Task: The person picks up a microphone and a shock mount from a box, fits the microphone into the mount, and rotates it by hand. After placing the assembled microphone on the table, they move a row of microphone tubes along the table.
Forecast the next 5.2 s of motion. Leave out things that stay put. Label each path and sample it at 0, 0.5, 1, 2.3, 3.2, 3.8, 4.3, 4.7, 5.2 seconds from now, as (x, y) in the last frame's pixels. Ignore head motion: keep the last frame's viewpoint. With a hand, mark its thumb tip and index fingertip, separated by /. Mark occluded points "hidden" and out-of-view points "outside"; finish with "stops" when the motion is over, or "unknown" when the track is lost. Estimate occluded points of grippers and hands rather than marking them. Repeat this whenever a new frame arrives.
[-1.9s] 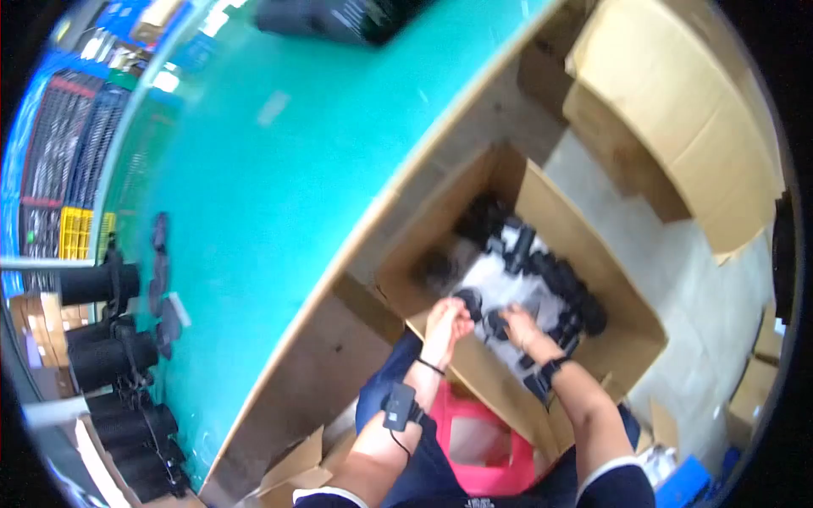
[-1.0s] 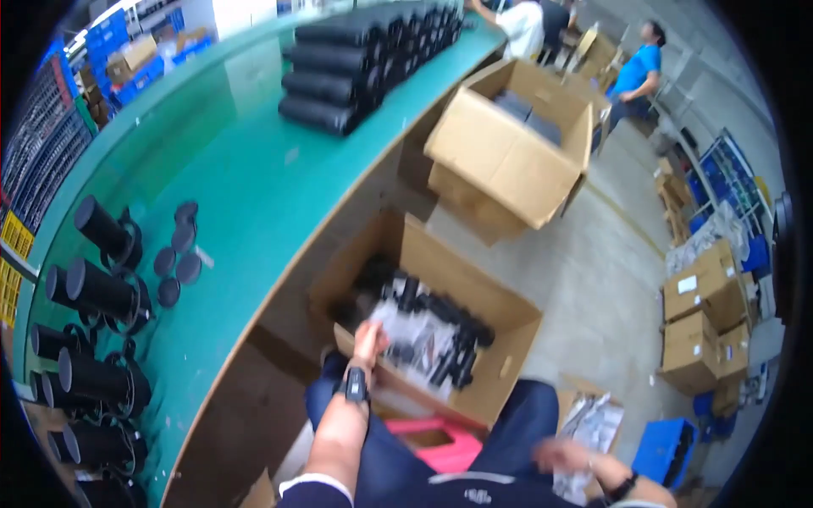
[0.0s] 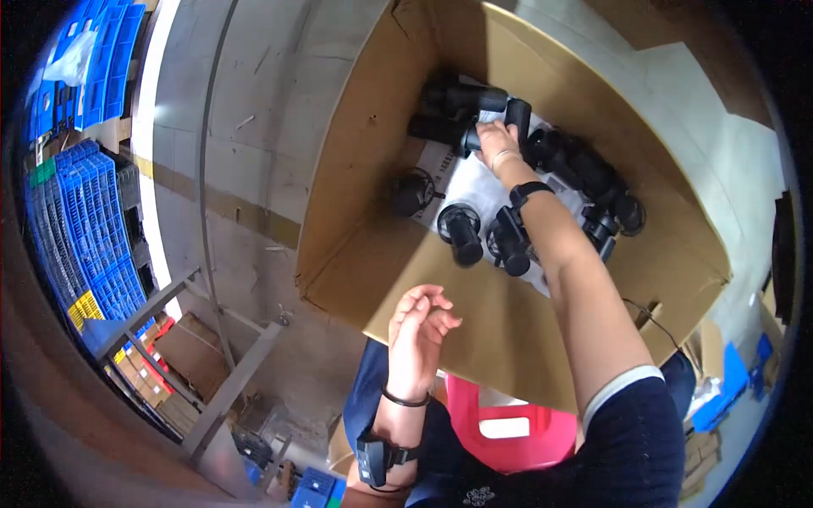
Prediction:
black microphone with shock mount: (448, 132) (476, 325) outside outside outside outside outside (496, 493) outside
left hand: (419, 299)/(438, 289) (439, 296)/(490, 278) (483, 458)/(544, 451) outside/(472, 506) (500, 498)/(514, 485) (472, 464)/(481, 456) (481, 479)/(494, 478) (463, 474)/(487, 459) outside
right hand: (484, 148)/(484, 131) (504, 370)/(534, 315) outside outside/(538, 504) outside (531, 506)/(551, 498) (536, 491)/(552, 480) (568, 470)/(556, 464) (574, 443)/(539, 442)

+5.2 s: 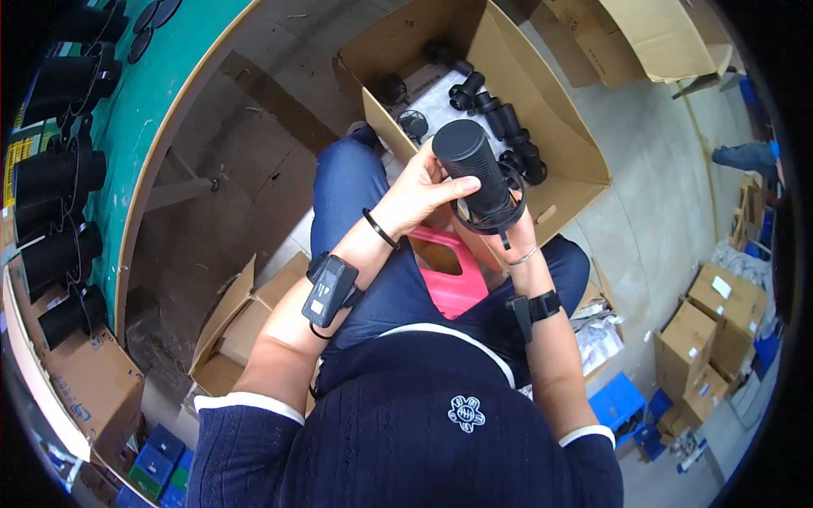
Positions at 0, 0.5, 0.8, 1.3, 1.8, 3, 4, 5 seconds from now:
black microphone with shock mount: (478, 175) (506, 150) (494, 103) (445, 109) (465, 114) (478, 150) (474, 159) (488, 121)
left hand: (478, 182)/(475, 140) (518, 156)/(501, 110) (444, 97)/(430, 82) (451, 86)/(448, 77) (461, 87)/(463, 80) (469, 98)/(475, 113) (465, 89)/(470, 130) (489, 96)/(471, 63)
right hand: (508, 180)/(480, 173) (516, 146)/(510, 102) (504, 80)/(505, 56) (504, 108)/(506, 98) (470, 135)/(495, 111) (489, 156)/(475, 136) (489, 166)/(469, 144) (517, 137)/(515, 116)

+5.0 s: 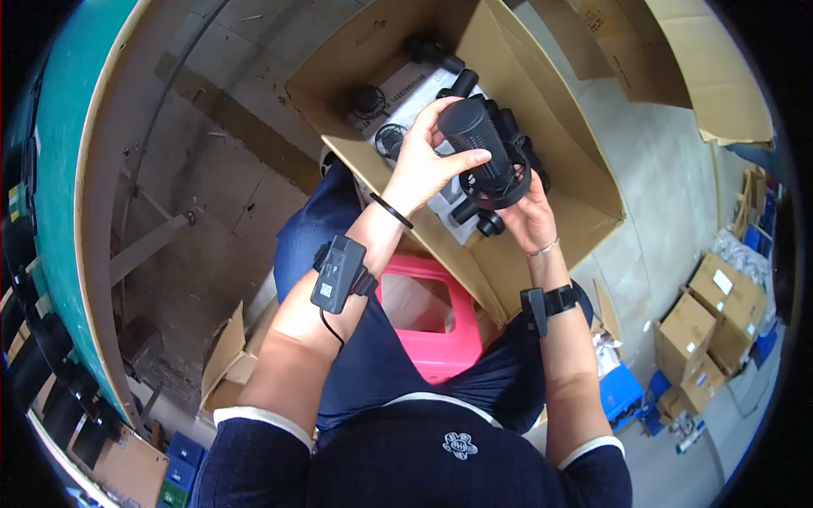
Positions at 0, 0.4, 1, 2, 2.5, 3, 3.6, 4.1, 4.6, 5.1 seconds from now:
black microphone with shock mount: (483, 154) (488, 155) (426, 98) (372, 91) stops
black microphone with shock mount: (432, 53) (432, 53) (432, 53) (438, 51) (497, 188) (481, 314) (479, 327) (502, 307) (508, 319) (461, 282)
left hand: (487, 158)/(462, 101) (489, 164)/(466, 108) (446, 159)/(431, 127) (415, 155)/(417, 152) (469, 172)/(506, 176) (477, 376)/(481, 283) (472, 363)/(476, 305) (503, 364)/(497, 281) (519, 367)/(520, 286) (437, 235)/(456, 236)
right hand: (520, 195)/(519, 162) (529, 181)/(526, 164) (436, 101)/(432, 76) (452, 61)/(452, 54) (548, 235)/(554, 219) (486, 359)/(532, 322) (508, 374)/(516, 302) (536, 322)/(499, 290) (526, 307)/(492, 312) (475, 332)/(503, 297)

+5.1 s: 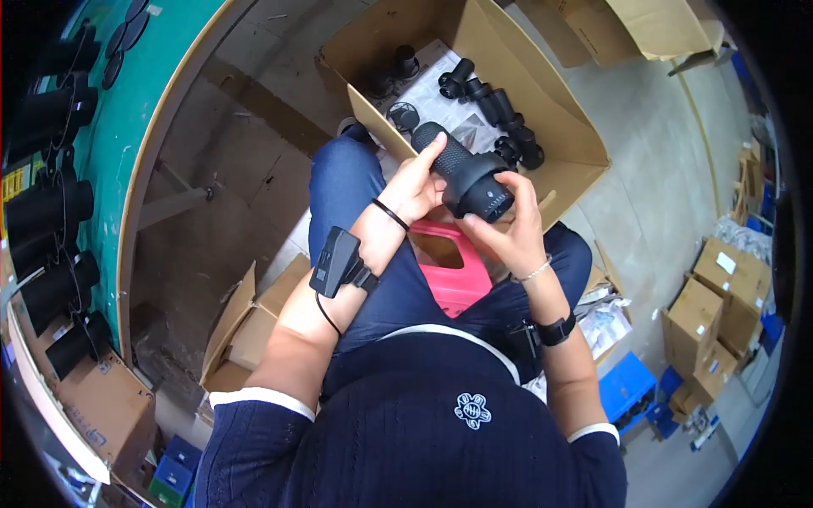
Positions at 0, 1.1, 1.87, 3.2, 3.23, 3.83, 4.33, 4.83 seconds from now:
black microphone with shock mount: (465, 174) (481, 200) (480, 204) (482, 169) (482, 169) (511, 109) (495, 111) (480, 113)
left hand: (442, 136)/(458, 148) (483, 161)/(483, 187) (493, 166)/(486, 193) (450, 128)/(467, 143) (449, 127)/(466, 141) (518, 137)/(490, 78) (475, 113)/(473, 100) (465, 116)/(459, 111)
right hand: (482, 214)/(501, 175) (490, 218)/(498, 184) (506, 229)/(488, 221) (494, 191)/(506, 158) (494, 190)/(505, 157) (506, 127)/(503, 81) (494, 70)/(502, 88) (474, 86)/(483, 101)

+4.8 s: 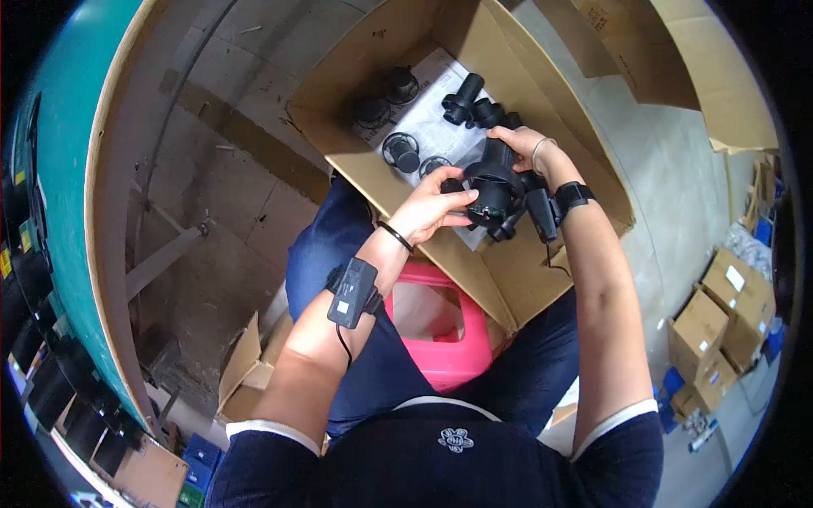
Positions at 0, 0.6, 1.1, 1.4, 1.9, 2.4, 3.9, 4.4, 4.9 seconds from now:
black microphone with shock mount: (492, 182) (464, 109) (433, 59) stops
black microphone with shock mount: (462, 99) (462, 99) (462, 99) (459, 99) (473, 136) (520, 312) (497, 388) (475, 361) (471, 386)
left hand: (474, 192)/(467, 176) (446, 174)/(427, 162) (439, 195)/(440, 190) (434, 191)/(435, 188) (423, 146)/(431, 155) (526, 392)/(557, 322) (486, 497)/(488, 442) (452, 425)/(458, 356) (459, 401)/(470, 386)
right hand: (486, 132)/(496, 148) (474, 81)/(483, 75) (442, 66)/(444, 42) (459, 108)/(460, 98) (507, 148)/(499, 126) (631, 429)/(649, 404) (544, 417)/(507, 397) (486, 424)/(527, 396) (473, 428)/(492, 411)

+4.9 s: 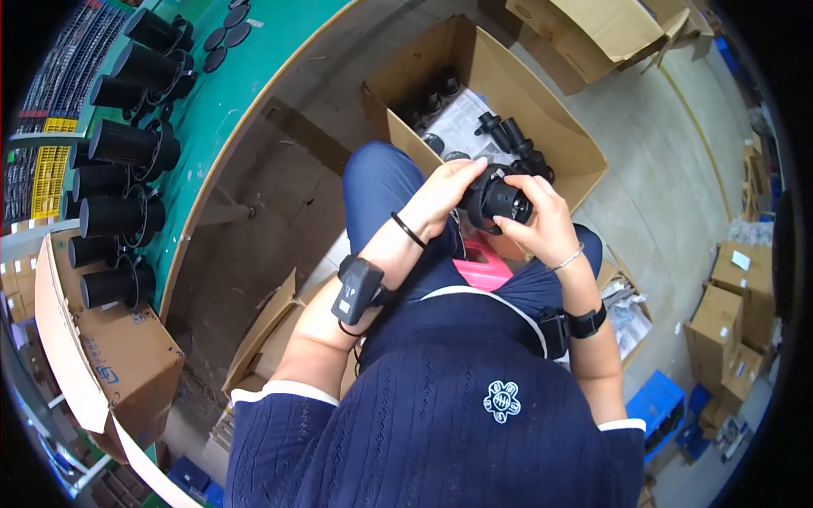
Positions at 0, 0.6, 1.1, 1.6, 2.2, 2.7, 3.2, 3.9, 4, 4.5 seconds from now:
black microphone with shock mount: (495, 199) (506, 203) (506, 212) (507, 213) (512, 182) (491, 168) (502, 176) (502, 167) stops
left hand: (485, 158)/(492, 175) (496, 145)/(509, 183) (516, 146)/(509, 187) (512, 147)/(513, 189) (465, 149)/(451, 155) (466, 141)/(501, 150) (479, 148)/(507, 153) (504, 168)/(487, 145) (509, 172)/(488, 144) (511, 178)/(486, 146)
right hand: (506, 219)/(512, 182) (523, 233)/(504, 212) (528, 247)/(504, 228) (528, 246)/(508, 222) (532, 211)/(533, 184) (494, 216)/(518, 167) (506, 204)/(529, 164) (526, 216)/(538, 168) stops

